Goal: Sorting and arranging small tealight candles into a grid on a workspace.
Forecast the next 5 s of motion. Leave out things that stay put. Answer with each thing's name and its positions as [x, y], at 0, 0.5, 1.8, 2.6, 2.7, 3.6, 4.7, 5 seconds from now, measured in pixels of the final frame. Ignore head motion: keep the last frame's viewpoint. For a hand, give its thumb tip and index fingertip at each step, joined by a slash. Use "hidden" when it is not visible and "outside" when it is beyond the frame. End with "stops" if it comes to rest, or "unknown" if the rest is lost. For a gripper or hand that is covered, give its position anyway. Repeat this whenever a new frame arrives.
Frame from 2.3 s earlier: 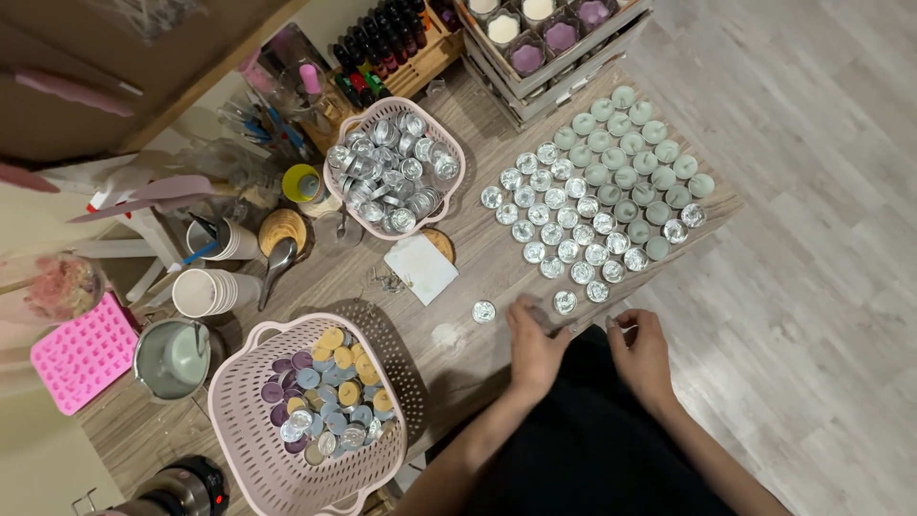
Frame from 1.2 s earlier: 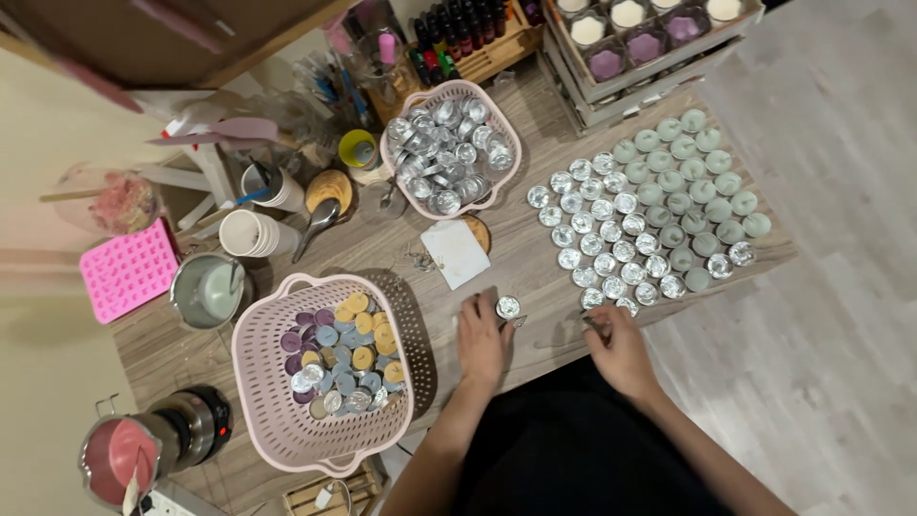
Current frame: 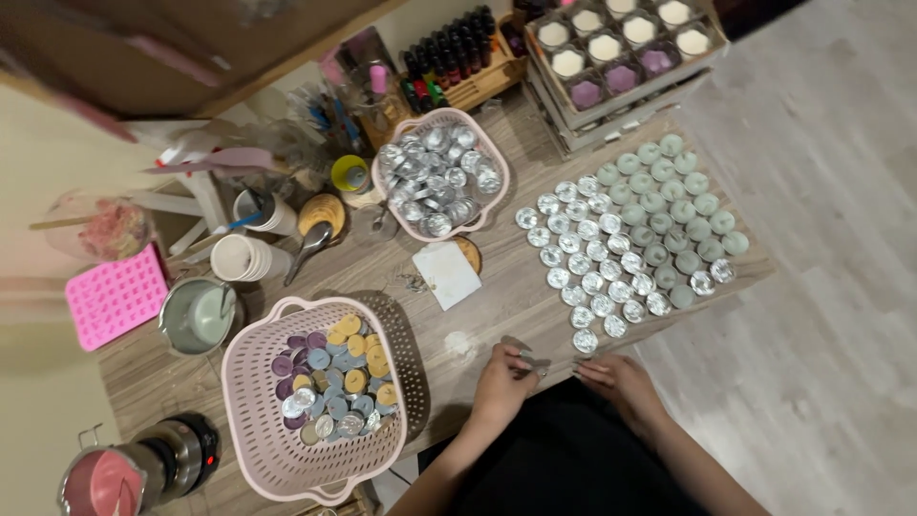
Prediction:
empty foil cup: hidden hidden hidden [276, 418] [277, 406] [375, 379] [510, 170] hidden
yellow tealight candle: hidden hidden hidden hidden hidden hidden [277, 413] [301, 405]
left hand: [538, 375]/[518, 354] [385, 401]/[363, 382] [274, 499]/[251, 492] [232, 515]/[203, 499] outside/[197, 500] [298, 417]/[266, 398] [270, 421]/[270, 418] [300, 415]/[313, 414]
right hand: [603, 355]/[598, 357] [516, 279]/[520, 282] [472, 267]/[476, 259] [287, 412]/[273, 389] [281, 411]/[276, 389] [379, 351]/[359, 376] [525, 158]/[508, 163] [427, 294]/[428, 279]

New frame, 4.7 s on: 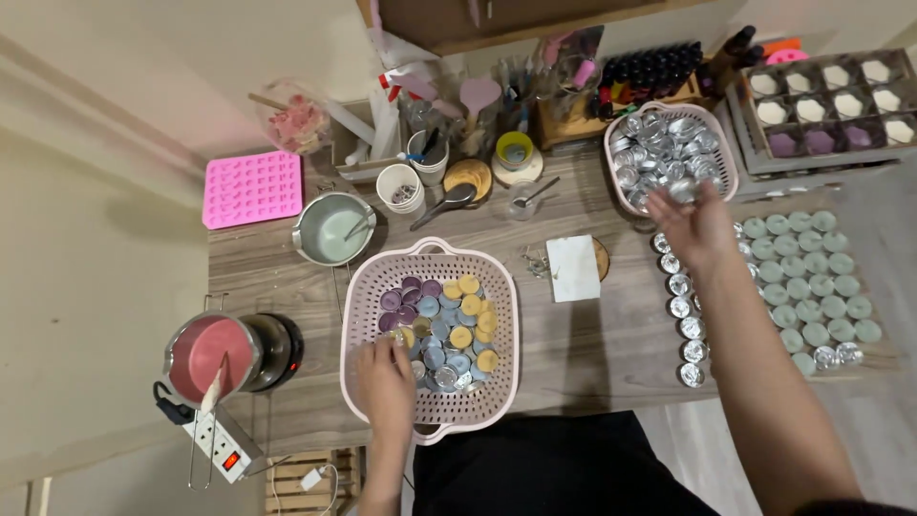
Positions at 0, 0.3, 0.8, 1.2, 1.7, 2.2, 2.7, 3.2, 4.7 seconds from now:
yellow tealight candle: [403, 338] [433, 338] [490, 331] [491, 317] [461, 348] [429, 381] [428, 339] [422, 328] [434, 389]
left hand: [397, 343]/[393, 341] [431, 346]/[440, 350] [463, 333]/[469, 327] [430, 343]/[458, 318] [408, 372]/[442, 343] [404, 389]/[443, 366] [414, 356]/[414, 329] [431, 339]/[415, 308] [404, 383]/[438, 362]
right hand: [703, 184]/[675, 185] [582, 274]/[583, 262] [508, 350]/[495, 315] [508, 326]/[488, 312] [468, 358]/[459, 341] [435, 374]/[427, 368] [441, 331]/[433, 325] [443, 317]/[432, 306] [455, 384]/[450, 387]

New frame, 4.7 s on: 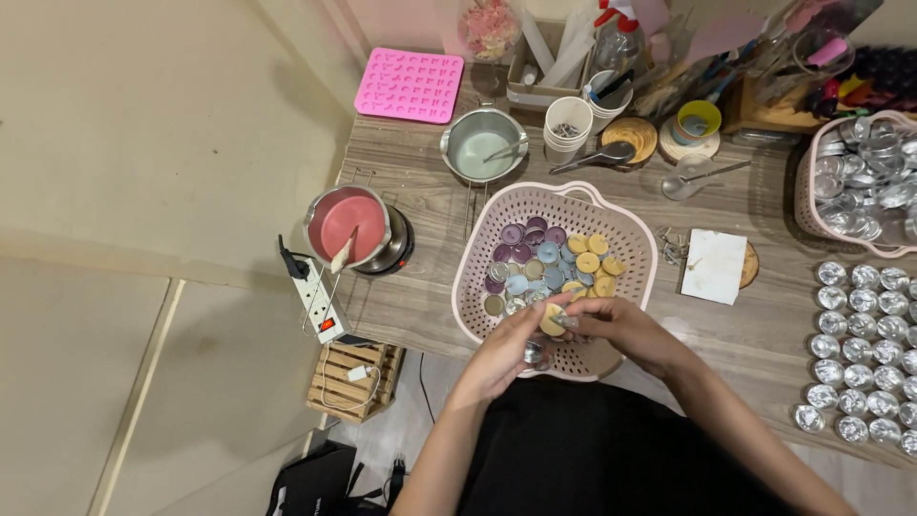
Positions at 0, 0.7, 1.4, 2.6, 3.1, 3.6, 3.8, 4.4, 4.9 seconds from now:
yellow tealight candle: [553, 320] [565, 301] [576, 293] [802, 279] [756, 224] [620, 265] [618, 267] [605, 263] [604, 265]
foil tealight cup: [534, 351] [556, 325] [563, 326] [595, 285] [595, 285] [595, 285] [595, 274] [593, 284] [598, 284]
left hand: [537, 300]/[570, 295] [555, 289]/[574, 289] [561, 284]/[586, 274] [560, 266]/[569, 266] [521, 300]/[526, 295] [584, 286]/[577, 266] [580, 284]/[573, 271] [583, 281]/[581, 262] [592, 290]/[582, 271]
right hand: [571, 324]/[561, 326] [577, 299]/[572, 275] [588, 293]/[582, 283] [824, 276]/[823, 274] [778, 222]/[778, 215] [629, 262]/[630, 257] [624, 267]/[625, 261] [623, 273]/[624, 267] [617, 272]/[616, 263]

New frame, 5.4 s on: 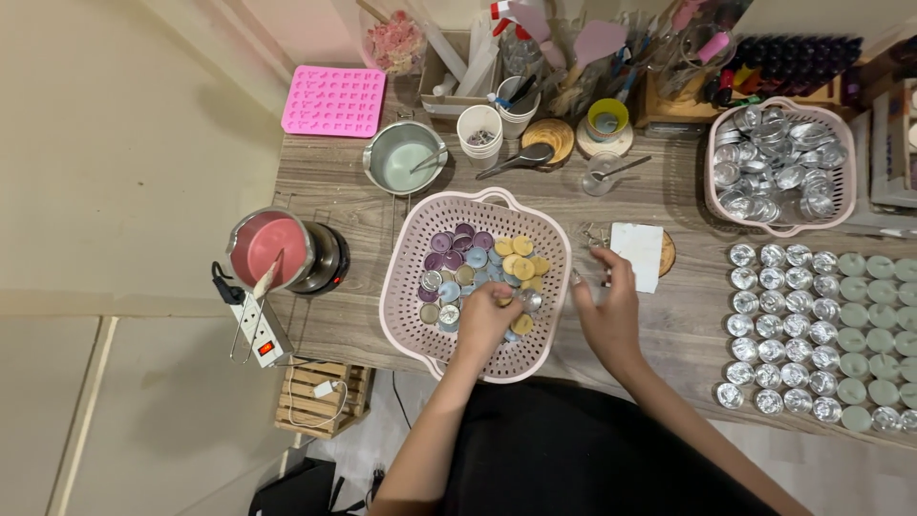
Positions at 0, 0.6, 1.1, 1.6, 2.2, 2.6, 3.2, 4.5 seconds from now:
foil tealight cup: [529, 300] [634, 288] [704, 234] [785, 172] [785, 172] [785, 172] [785, 172] hidden
yellow tealight candle: hidden hidden hidden [456, 310] [505, 301] [506, 313] [537, 273] hidden
foil tealight cup: hidden hidden hidden hidden [506, 308] [504, 322] [480, 299] [760, 172]
left hand: [522, 301]/[508, 290] [638, 324]/[630, 242] [481, 327]/[463, 295] [479, 308]/[465, 296] [483, 298]/[510, 288] [485, 310]/[504, 310] [465, 297]/[484, 279] [503, 296]/[486, 276]
right hand: [578, 284]/[591, 254] [636, 263]/[613, 259] [868, 157]/[825, 133] [673, 256]/[663, 249] [518, 305]/[529, 289] [510, 305]/[521, 310] [544, 280]/[546, 273] [596, 288]/[594, 285]

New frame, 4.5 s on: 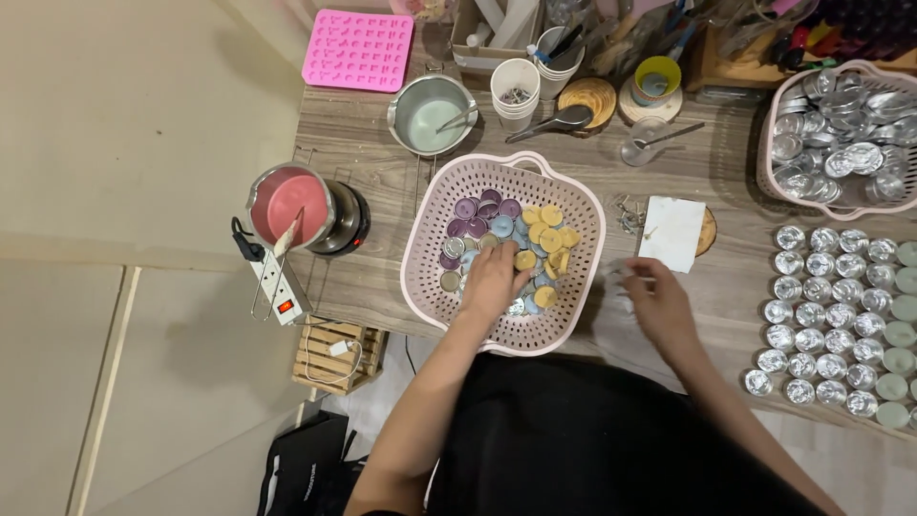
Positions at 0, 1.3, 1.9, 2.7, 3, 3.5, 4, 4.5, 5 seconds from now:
blue tealight candle: hidden hidden hidden hidden hidden hidden hidden [620, 261] [588, 288]
left hand: [529, 272]/[513, 249] [523, 257]/[519, 246] [533, 261]/[525, 257] [501, 244]/[498, 230] [483, 279]/[477, 250] [434, 273]/[418, 247] [482, 276]/[477, 253] [520, 272]/[509, 247] [492, 264]/[514, 234]
right hand: [632, 270]/[628, 266] [556, 255]/[584, 245] [622, 275]/[626, 268] [588, 294]/[601, 274] [532, 295]/[532, 271] [527, 308]/[537, 284] [549, 297]/[545, 279] [617, 255]/[610, 255] [591, 274]/[584, 275]

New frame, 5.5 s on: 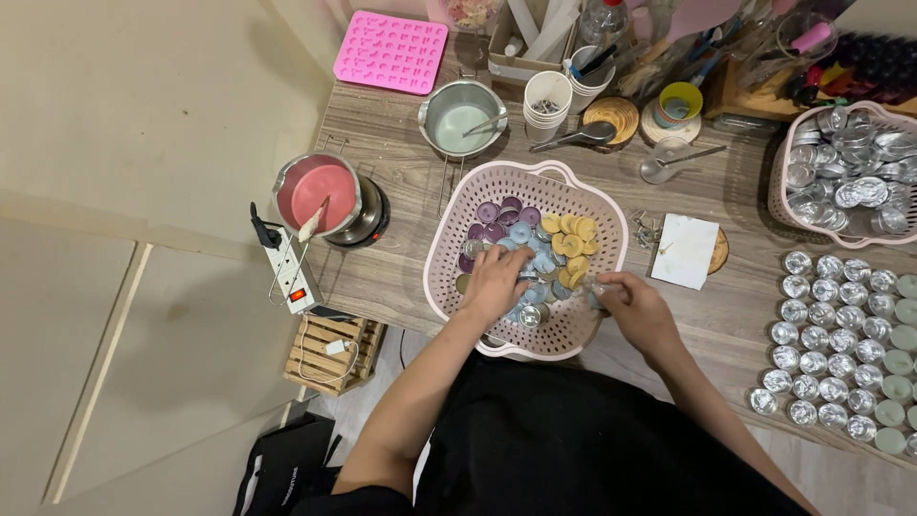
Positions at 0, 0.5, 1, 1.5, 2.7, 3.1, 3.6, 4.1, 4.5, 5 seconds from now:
blue tealight candle: [595, 292] [597, 292] [545, 299] [552, 287] [528, 294] [525, 293] [569, 282] hidden hidden hidden
foil tealight cup: hidden hidden [535, 310] hidden [531, 317] [526, 315] [486, 279] [468, 292] [462, 296] [478, 319]
left hand: [530, 286]/[532, 254] [512, 264]/[513, 245] [511, 282]/[529, 275] [528, 274]/[556, 280] [513, 279]/[528, 294] [509, 274]/[526, 287] [467, 268]/[496, 265] [455, 267]/[481, 265] [452, 271]/[473, 267] [479, 278]/[491, 286]
right hand: [599, 294]/[597, 284] [601, 295]/[595, 282] [554, 302]/[540, 281] [567, 295]/[551, 269] [539, 301]/[541, 292] [535, 298]/[539, 293] [579, 282]/[583, 276] [558, 312]/[562, 298] [547, 291]/[548, 271] [546, 275]/[545, 267]

